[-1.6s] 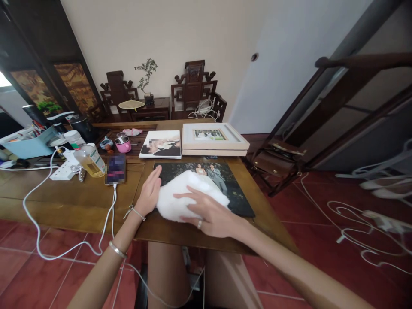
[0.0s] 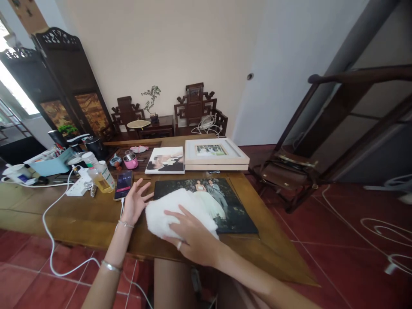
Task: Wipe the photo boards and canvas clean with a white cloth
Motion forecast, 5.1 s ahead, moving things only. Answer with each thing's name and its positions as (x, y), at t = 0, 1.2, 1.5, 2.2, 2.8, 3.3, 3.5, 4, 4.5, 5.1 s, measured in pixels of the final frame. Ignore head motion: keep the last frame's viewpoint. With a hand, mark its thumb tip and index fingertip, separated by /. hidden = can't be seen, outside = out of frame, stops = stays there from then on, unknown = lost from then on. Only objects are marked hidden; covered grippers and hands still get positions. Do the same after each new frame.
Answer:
white fluffy cloth: (179, 215) (325, 192) (290, 233) (254, 199) (230, 199) (226, 190) (225, 187) (219, 184) (243, 227) (238, 212)
wedding photo board with white back and stand: (201, 205) (255, 168) (222, 203) (202, 217) (199, 204) stops
left hand: (138, 182)/(144, 178) (187, 217)/(183, 206) (164, 203)/(166, 200) (166, 194)/(167, 196) (171, 199)/(163, 190) (171, 200)/(170, 188) (171, 200)/(170, 188) (166, 196)/(168, 187) stops
right hand: (168, 238)/(169, 240) (285, 165)/(316, 149) (301, 181)/(274, 187) (262, 220)/(253, 227) (238, 219)/(220, 216) (232, 209)/(213, 202) (230, 204)/(212, 199) (220, 198)/(205, 194) (256, 261)/(226, 252) (245, 241)/(224, 235)

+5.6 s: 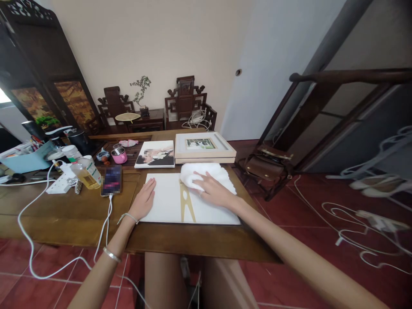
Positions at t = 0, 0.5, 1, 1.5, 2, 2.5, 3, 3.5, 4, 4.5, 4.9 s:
white fluffy cloth: (206, 179) (217, 219) (193, 193) (186, 182) (188, 217) (177, 188) (182, 187) (185, 212) (165, 174) (212, 177) (230, 213)
right hand: (198, 190)/(189, 188) (217, 245)/(198, 239) (190, 212)/(177, 207) (181, 195)/(170, 189) (182, 251)/(169, 239) (170, 208)/(160, 200) (174, 203)/(166, 195) (188, 241)/(172, 237) (150, 177)/(150, 179) (206, 183)/(198, 181) (234, 236)/(226, 243)

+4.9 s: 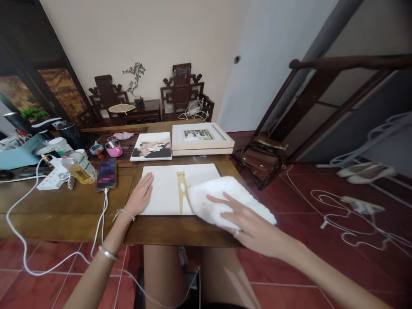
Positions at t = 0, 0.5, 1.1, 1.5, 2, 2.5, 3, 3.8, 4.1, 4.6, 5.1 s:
white fluffy cloth: (228, 203) (210, 169) (213, 180) (216, 189) (201, 176) (210, 216) (191, 173) (181, 169) (189, 202) (180, 171) (185, 205)
right hand: (232, 226)/(224, 233) (203, 178)/(197, 177) (208, 190)/(199, 189) (212, 202)/(201, 205) (194, 186)/(185, 188) (214, 246)/(193, 243) (185, 186)/(174, 181) (171, 181)/(164, 174) (176, 227)/(165, 218) (168, 185)/(160, 177) (184, 232)/(170, 228)

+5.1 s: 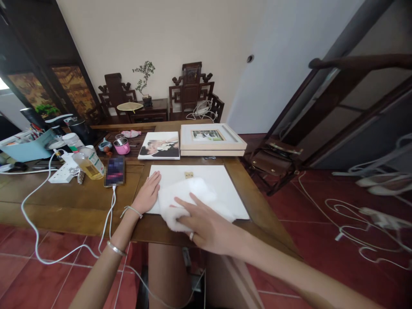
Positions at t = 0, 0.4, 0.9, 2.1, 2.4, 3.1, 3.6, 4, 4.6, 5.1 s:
white fluffy cloth: (193, 205) (178, 181) (194, 187) (240, 192) (240, 197) (246, 216) (218, 168) (244, 211) (212, 175) (221, 188)
left hand: (160, 185)/(164, 175) (150, 173)/(157, 168) (161, 182)/(167, 178) (163, 186)/(165, 176) stops
right hand: (192, 233)/(177, 228) (168, 199)/(158, 193) (193, 203)/(180, 198) (242, 210)/(227, 209) (241, 217)/(229, 218) (260, 245)/(235, 241) (216, 173)/(205, 174) (250, 232)/(225, 229) (202, 185)/(193, 184) (233, 208)/(210, 206)

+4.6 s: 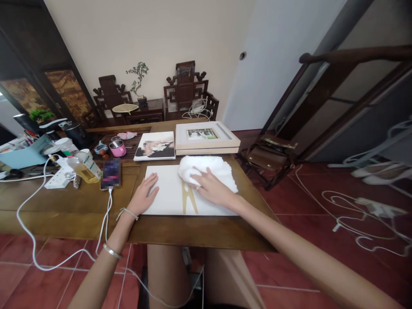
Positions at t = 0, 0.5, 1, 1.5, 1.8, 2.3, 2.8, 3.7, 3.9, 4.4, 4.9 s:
white fluffy cloth: (206, 173) (215, 186) (214, 208) (194, 175) (202, 215) (185, 173) (190, 186) (182, 174) (163, 166) (217, 166) (214, 168)
right hand: (197, 184)/(188, 183) (227, 206)/(205, 204) (215, 232)/(196, 229) (190, 191)/(178, 187) (200, 243)/(187, 241) (176, 190)/(169, 186) (188, 204)/(175, 199) (178, 188)/(168, 184) (156, 177)/(152, 178) (225, 177)/(208, 178) (212, 182)/(199, 178)

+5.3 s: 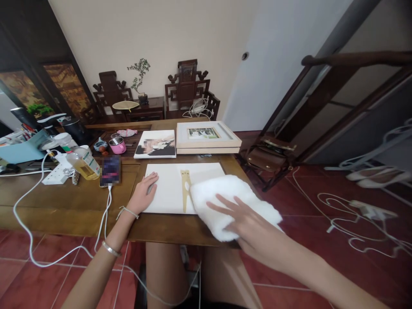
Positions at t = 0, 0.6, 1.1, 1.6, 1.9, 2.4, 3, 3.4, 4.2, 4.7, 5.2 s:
white fluffy cloth: (232, 206) (214, 169) (228, 195) (227, 189) (234, 207) (205, 173) (201, 172) (205, 199) (192, 192) (188, 172) (195, 211)
right hand: (247, 234)/(221, 235) (215, 182)/(200, 181) (236, 219)/(211, 216) (229, 204)/(208, 201) (250, 239)/(221, 238) (202, 188)/(188, 184) (197, 187)/(184, 183) (200, 220)/(189, 219) (181, 212)/(176, 210) (182, 185)/(173, 181) (187, 237)/(181, 236)

